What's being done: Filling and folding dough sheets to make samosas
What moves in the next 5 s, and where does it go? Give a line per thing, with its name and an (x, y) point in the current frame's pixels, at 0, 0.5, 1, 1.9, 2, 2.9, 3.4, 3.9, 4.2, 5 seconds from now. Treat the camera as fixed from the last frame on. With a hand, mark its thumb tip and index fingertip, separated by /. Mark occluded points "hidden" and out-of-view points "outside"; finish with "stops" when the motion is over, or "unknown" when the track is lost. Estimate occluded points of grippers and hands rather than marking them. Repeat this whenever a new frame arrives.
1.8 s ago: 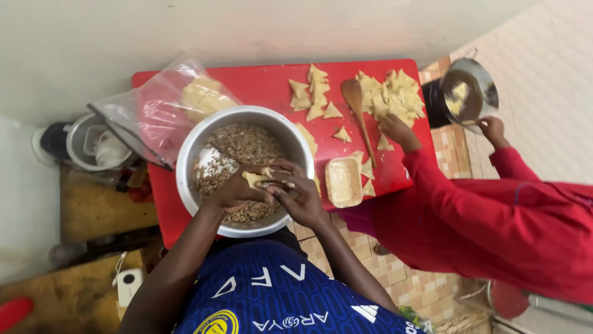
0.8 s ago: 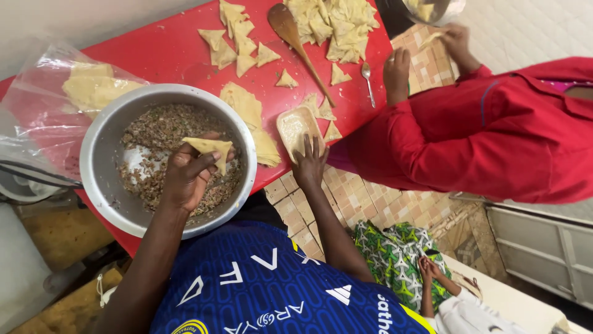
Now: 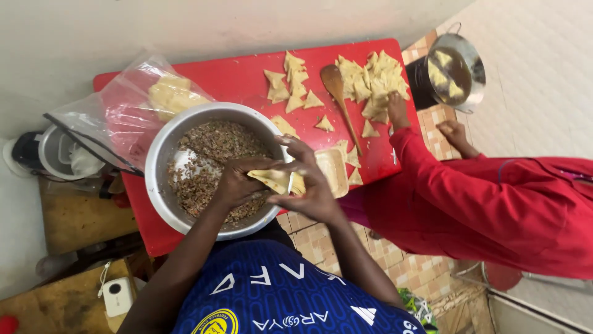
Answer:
folded dough samosa: (272, 179) (281, 161) (285, 71) (271, 81) stops
samosa dough wrapper: hidden hidden hidden hidden hidden (241, 158) (223, 190) (197, 192) (190, 194) (194, 172)
left hand: (277, 187)/(276, 163) (288, 171)/(281, 137) (286, 76)/(277, 77) (277, 145)/(275, 140) (281, 154)/(282, 145) (232, 167)/(226, 158) (228, 207)/(223, 172) (208, 211)/(200, 176) (201, 214)/(193, 176) (199, 192)/(188, 154)
right hand: (262, 204)/(272, 168) (284, 174)/(300, 156) (334, 170)/(337, 163) (302, 132)/(300, 127) (306, 121)/(304, 117) (252, 151)/(255, 150) (233, 169)/(233, 158) (238, 217)/(240, 201) (253, 210)/(251, 199) (260, 173)/(258, 176)

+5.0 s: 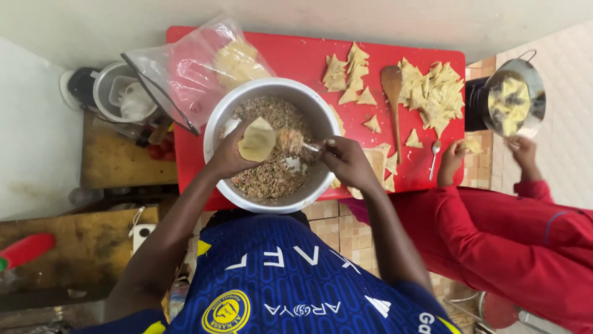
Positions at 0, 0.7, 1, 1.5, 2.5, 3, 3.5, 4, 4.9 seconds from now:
samosa dough wrapper: (257, 140) (277, 155) (275, 158) (265, 156) (288, 141) (280, 144) (295, 154) (326, 150) (320, 138)
metal filling spoon: (303, 145) (294, 160) (292, 160) (297, 155) (309, 144) hidden hidden hidden hidden
left hand: (257, 161)/(255, 121) (279, 171)/(290, 141) (277, 172)/(285, 143) (277, 173)/(277, 123) (299, 168)/(297, 142) (297, 162)/(300, 154) (311, 174)/(318, 158) (328, 146)/(328, 142) (320, 140)/(325, 125)
right hand: (324, 156)/(321, 158) (303, 166)/(309, 165) (309, 162)/(310, 162) (281, 174)/(282, 173) (317, 154)/(313, 157) (295, 172)/(285, 140) (301, 165)/(305, 152) (338, 157)/(352, 146) (347, 187)/(360, 190)

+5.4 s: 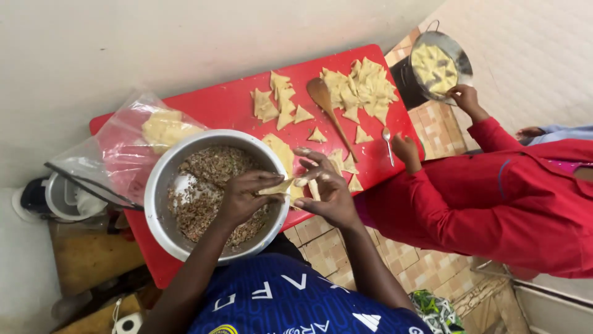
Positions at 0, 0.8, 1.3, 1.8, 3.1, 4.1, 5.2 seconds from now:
samosa dough wrapper: (281, 188) (262, 176) (303, 134) (291, 136) stops
samosa dough wrapper: hidden hidden hidden hidden (264, 184) (258, 183) (230, 195)
left hand: (281, 199)/(281, 180) (267, 176)/(261, 159) (308, 146)/(309, 137) (294, 129)/(292, 116) (259, 178)/(251, 159) (255, 186)/(249, 188) (237, 208)/(236, 213)
right hand: (290, 204)/(298, 184) (264, 197)/(283, 174) (321, 190)/(327, 172) (302, 177)/(301, 169) (272, 164)/(275, 152) (293, 169)/(297, 161) (238, 190)/(242, 177)

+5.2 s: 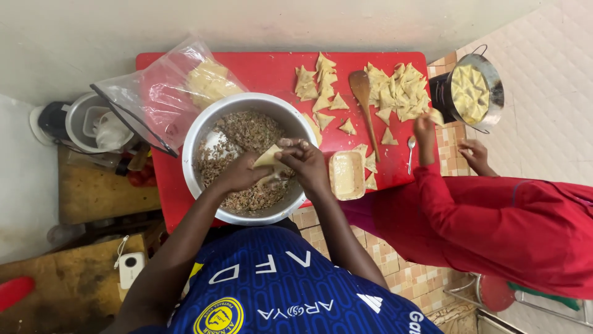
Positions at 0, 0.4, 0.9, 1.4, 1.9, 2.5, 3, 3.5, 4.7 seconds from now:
samosa dough wrapper: (270, 159) (273, 149) (260, 147) (269, 173) (244, 159) (228, 153) (237, 148) (246, 152) (259, 152)
left hand: (276, 171)/(272, 177) (264, 150)/(265, 141) (267, 154)/(252, 138) (281, 198)/(272, 147) (253, 185)/(243, 141) (234, 181)/(222, 132) (242, 174)/(233, 132) (253, 175)/(245, 133) (271, 171)/(270, 160)
right hand: (278, 156)/(283, 144) (275, 155)/(282, 141) (273, 154)/(280, 143) (279, 141)/(281, 134) (268, 164)/(272, 166) (261, 174)/(267, 179) (292, 156)/(290, 159) (277, 146)/(278, 146) (275, 174)/(263, 140)

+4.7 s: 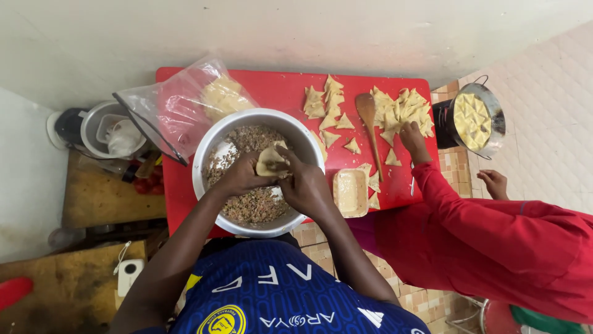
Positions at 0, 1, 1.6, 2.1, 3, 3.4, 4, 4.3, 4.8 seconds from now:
samosa dough wrapper: (271, 161) (287, 169) (295, 158) (291, 160) (295, 163) (322, 170) (289, 98) (300, 96) (297, 94)
left hand: (281, 180)/(281, 169) (290, 149)/(304, 140) (305, 159)/(305, 150) (308, 160)/(310, 149) (293, 150)/(291, 144) (331, 175)/(336, 165) (307, 102)/(299, 93) (326, 96)/(320, 88) (320, 148)/(319, 139)
right hand: (286, 182)/(277, 149) (297, 173)/(302, 158) (342, 218)/(350, 206) (333, 206)/(343, 204) (306, 174)/(315, 176) (333, 175)/(348, 162) (355, 180)/(354, 173) (324, 162)/(325, 151) (353, 136)/(352, 131)

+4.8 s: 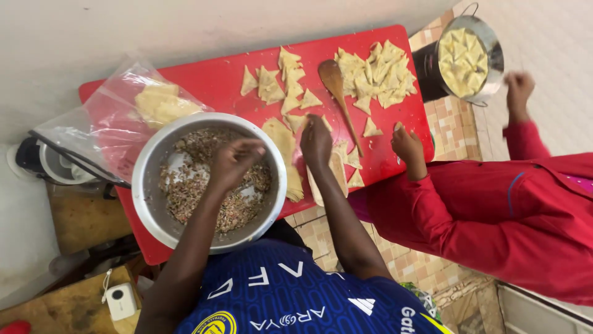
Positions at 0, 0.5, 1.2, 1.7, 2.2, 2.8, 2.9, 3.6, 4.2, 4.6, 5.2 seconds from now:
samosa dough wrapper: hidden (260, 158) (230, 161) (212, 167) (208, 201) (188, 196) (178, 195) (167, 201) (155, 197) (183, 187) (184, 201)
metal filling spoon: hidden hidden hidden hidden hidden hidden hidden hidden (225, 195) (206, 184) hidden
left hand: (264, 152)/(262, 141) (264, 177)/(264, 144) (220, 167)/(207, 150) (205, 174)/(181, 156) (222, 241)/(209, 167) (210, 232)/(205, 188) (212, 228)/(210, 195) (186, 226)/(165, 172) (172, 216)/(152, 174) (197, 208)/(186, 172) (196, 220)/(184, 182)
right hand: (309, 123)/(307, 117) (273, 152)/(280, 136) (235, 165)/(243, 149) (228, 165)/(230, 158) (206, 169)/(205, 159) (201, 162)/(195, 159) (194, 180)/(196, 158) (233, 193)/(236, 192) (231, 191)/(235, 189) (218, 190)/(216, 189) (218, 201)/(224, 195)

